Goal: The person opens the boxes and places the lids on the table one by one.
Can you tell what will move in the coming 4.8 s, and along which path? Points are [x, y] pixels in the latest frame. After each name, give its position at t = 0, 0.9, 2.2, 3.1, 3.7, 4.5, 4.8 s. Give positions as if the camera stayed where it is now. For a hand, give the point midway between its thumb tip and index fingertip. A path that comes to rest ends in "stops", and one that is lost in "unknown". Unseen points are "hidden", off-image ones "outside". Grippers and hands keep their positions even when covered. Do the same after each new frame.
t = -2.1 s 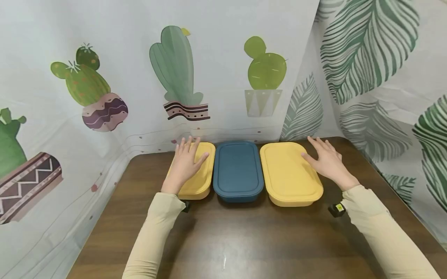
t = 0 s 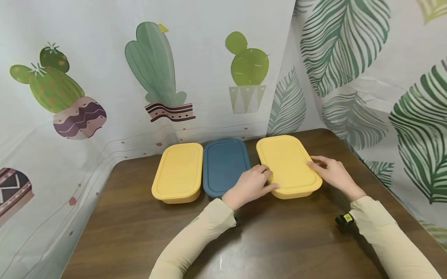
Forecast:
large yellow plastic lid: [288, 164] [293, 163] [297, 164] [298, 164] [300, 163] stops
large yellow plastic box: [292, 194] [297, 192] [298, 194] [296, 192] [296, 186] stops
left hand: [276, 183] [276, 167] [276, 165] [271, 153] [271, 162] [269, 157] [269, 160]
right hand: [312, 160] [322, 162] [333, 168] [335, 175] [338, 168] [341, 168] [339, 172]

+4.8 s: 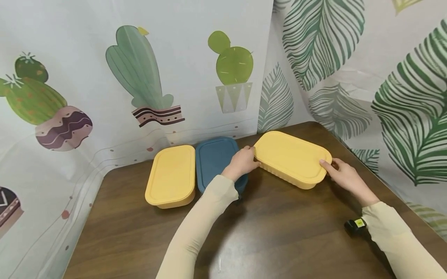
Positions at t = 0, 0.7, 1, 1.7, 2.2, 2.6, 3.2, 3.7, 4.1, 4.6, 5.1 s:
large yellow plastic lid: [292, 157] [294, 155] [295, 155] [294, 153] [295, 150] [295, 149] [295, 148] [293, 147] stops
large yellow plastic box: [288, 177] [291, 175] [291, 175] [293, 173] [296, 170] [298, 169] [297, 167] [296, 167] stops
left hand: [260, 157] [261, 164] [260, 161] [262, 165] [268, 171] [274, 168] stops
right hand: [327, 163] [331, 154] [332, 156] [331, 153] [331, 147] [331, 143] [329, 142] [326, 139] [325, 138] [321, 136] [301, 146]

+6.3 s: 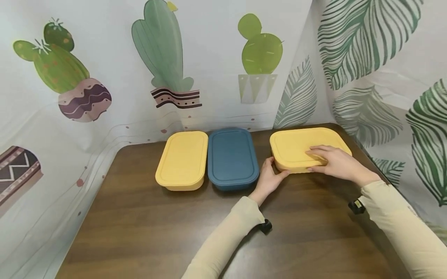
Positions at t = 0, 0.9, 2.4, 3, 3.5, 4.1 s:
large yellow plastic lid: [309, 147] [308, 147] [307, 144] [306, 140] stops
right hand: [310, 161] [310, 161] [309, 158] [309, 154] [308, 154] [309, 150]

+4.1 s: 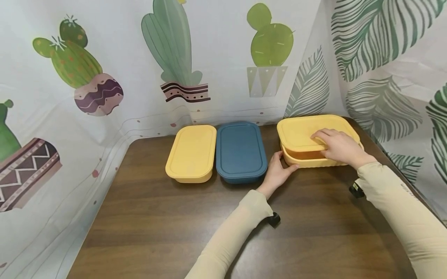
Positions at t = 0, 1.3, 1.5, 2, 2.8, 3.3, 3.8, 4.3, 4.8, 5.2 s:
large yellow plastic lid: [317, 133] [318, 130] [318, 129] [319, 125] [326, 115] [333, 114] [343, 115] [352, 123] [354, 139] [353, 160]
large yellow plastic box: [314, 159] [315, 154] [315, 153] [316, 148] [320, 144] [323, 143] [323, 142] [323, 143] [301, 142] [301, 136]
left hand: [294, 158] [294, 159] [293, 159] [295, 157] [297, 153] stops
right hand: [320, 145] [323, 138] [324, 137] [328, 129] [343, 117] [356, 118] [371, 117] [384, 121] [381, 131] [370, 145]

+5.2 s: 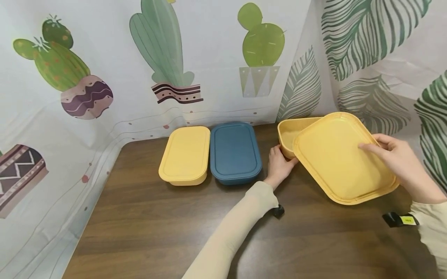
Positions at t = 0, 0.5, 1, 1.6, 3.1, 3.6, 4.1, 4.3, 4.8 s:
large yellow plastic lid: [345, 158] [346, 175] [345, 185] [344, 196] [351, 196] stops
large yellow plastic box: [295, 136] [314, 134] [317, 134] [318, 137] hidden [317, 135] stops
right hand: [361, 143] [356, 155] [352, 160] [349, 169] [364, 177] [367, 179] [368, 178] [368, 170] [332, 133]

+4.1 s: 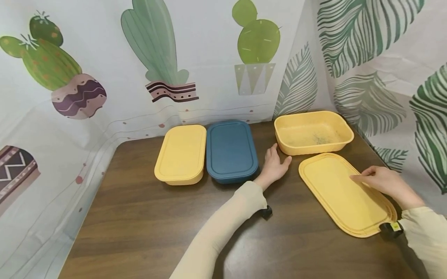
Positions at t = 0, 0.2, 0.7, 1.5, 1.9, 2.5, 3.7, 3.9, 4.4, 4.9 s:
left hand: [286, 150] [288, 160] [275, 183] [217, 156] [214, 157] [214, 158] [210, 152] [211, 151] [214, 153] [214, 162]
right hand: [363, 176] [363, 167] [328, 131] [263, 139] [255, 153] [254, 153] [263, 162] [262, 161] [265, 158] [270, 153]

